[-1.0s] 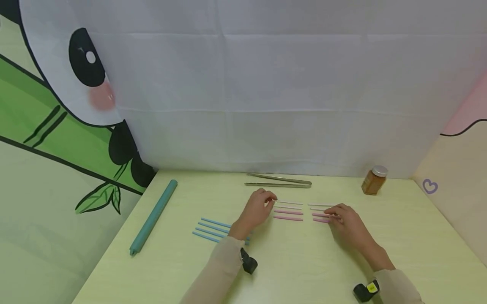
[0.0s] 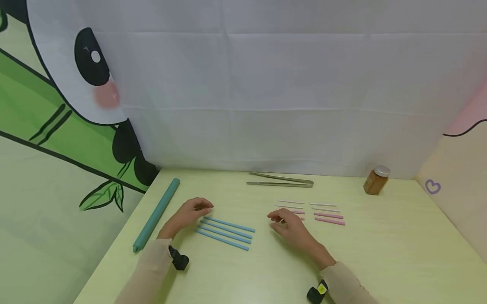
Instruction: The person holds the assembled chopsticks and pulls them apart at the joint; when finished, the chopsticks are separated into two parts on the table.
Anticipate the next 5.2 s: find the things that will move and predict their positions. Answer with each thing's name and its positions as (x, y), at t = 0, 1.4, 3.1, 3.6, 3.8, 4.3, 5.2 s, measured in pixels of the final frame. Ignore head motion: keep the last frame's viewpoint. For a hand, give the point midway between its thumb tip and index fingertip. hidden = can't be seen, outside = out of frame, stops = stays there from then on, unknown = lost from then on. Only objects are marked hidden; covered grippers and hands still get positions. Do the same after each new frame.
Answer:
blue chopstick tip half: (216, 220) (219, 219) (231, 203) (259, 217) (277, 224) (289, 225) (290, 224)
blue chopstick handle half: (242, 228) (246, 226) (313, 214) (332, 224) stops
left hand: (206, 208) (213, 217) (232, 205) (258, 217) (272, 222) (284, 223) (286, 222)
right hand: (263, 220) (246, 226) (300, 214) (320, 224) stops

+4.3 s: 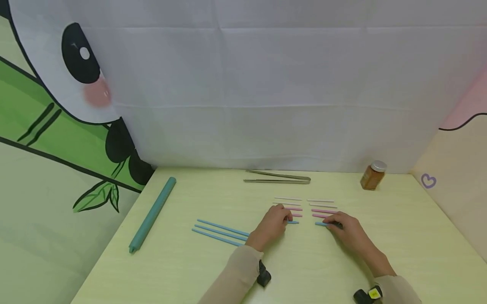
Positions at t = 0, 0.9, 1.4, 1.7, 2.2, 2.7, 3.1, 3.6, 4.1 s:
left hand: (282, 220) (284, 219) (284, 215) (269, 208) (215, 204) (204, 216) (206, 221) (206, 221) (210, 218)
right hand: (318, 223) (316, 223) (315, 219) (304, 216) (272, 219) (244, 227) (237, 231) (238, 231) (243, 225)

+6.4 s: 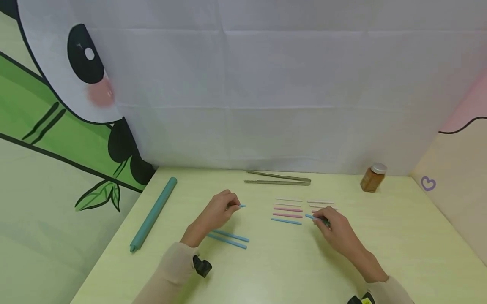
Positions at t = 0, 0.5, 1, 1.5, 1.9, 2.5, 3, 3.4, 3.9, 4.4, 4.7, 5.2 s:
blue chopstick tip half: (233, 207) (254, 214) (282, 227) (287, 228) stops
blue chopstick handle half: (319, 220) (335, 224) (334, 234) (333, 233) (330, 233) stops
blue chopstick tip half: (215, 231) (215, 231) (215, 231) (215, 231) (215, 231) (215, 231) (215, 231) (215, 231) (215, 231) (208, 229) (210, 226) (228, 226)
blue chopstick handle half: (236, 237) (236, 237) (236, 237) (236, 237) (236, 237) (236, 237) (236, 237) (236, 237) (236, 237) (236, 237) (239, 233) (257, 229)
left hand: (234, 207) (254, 214) (277, 225) (281, 226) (282, 226) (283, 225) (253, 209) (210, 210) (204, 222) (205, 226) (206, 224) (230, 225)
right hand: (306, 219) (323, 225) (320, 231) (318, 230) (316, 230) (315, 230) (306, 224) (277, 225) (242, 234) (238, 239) (240, 234) (251, 229)

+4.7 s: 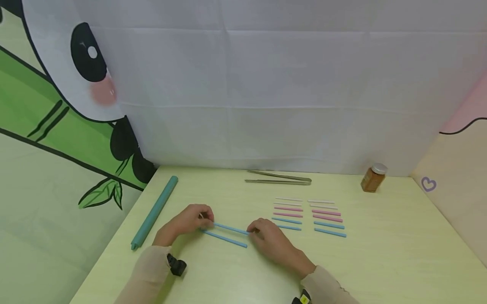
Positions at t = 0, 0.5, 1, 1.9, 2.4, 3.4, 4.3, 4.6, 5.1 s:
blue chopstick tip half: (214, 224) (232, 223) (257, 225) (263, 223) (270, 227) (283, 234) (289, 236) stops
blue chopstick handle half: (241, 231) (259, 227) (279, 229) (286, 227) (335, 220) (331, 240) stops
left hand: (207, 222) (231, 224) (256, 228) (263, 225) unknown
right hand: (242, 233) (253, 228) (264, 230) (273, 227) (316, 218) (318, 239) (318, 239) (316, 237) (288, 230)

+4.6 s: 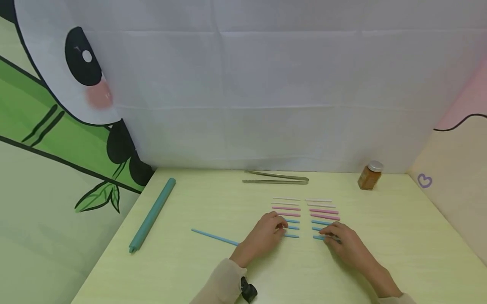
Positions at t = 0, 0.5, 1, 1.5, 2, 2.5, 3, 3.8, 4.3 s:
blue chopstick tip half: (205, 234) (205, 234) (205, 234) (208, 238) (214, 236) (237, 227) (248, 231) (255, 233) (259, 236)
blue chopstick handle half: (230, 241) (230, 241) (230, 241) (234, 247) (240, 240) (261, 230) (273, 233) (279, 236) (285, 239)
left hand: (278, 228) (224, 214) (202, 225) (206, 237) (214, 234) (244, 232) (253, 234) (256, 235) (260, 237)
right hand: (313, 236) (285, 230) (244, 240) (232, 246) (238, 240) (255, 234) (266, 237) (271, 238) (275, 240)

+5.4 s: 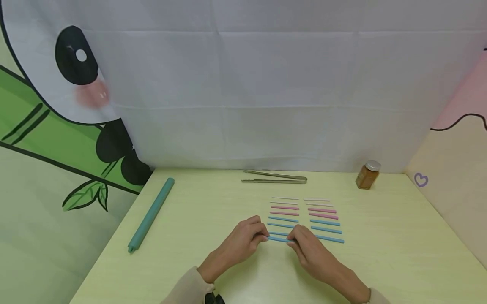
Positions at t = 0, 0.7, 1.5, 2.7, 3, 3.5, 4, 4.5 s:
blue chopstick tip half: (263, 236) (264, 237) (266, 235) (270, 240) (270, 240) (270, 242) (216, 219) (251, 237)
blue chopstick handle half: (289, 241) (292, 241) (294, 239) (294, 243) (295, 244) (296, 246) (355, 233) (339, 244)
right hand: (280, 241) (283, 242) (287, 240) (282, 245) (283, 246) (287, 248) (342, 235) (333, 245)

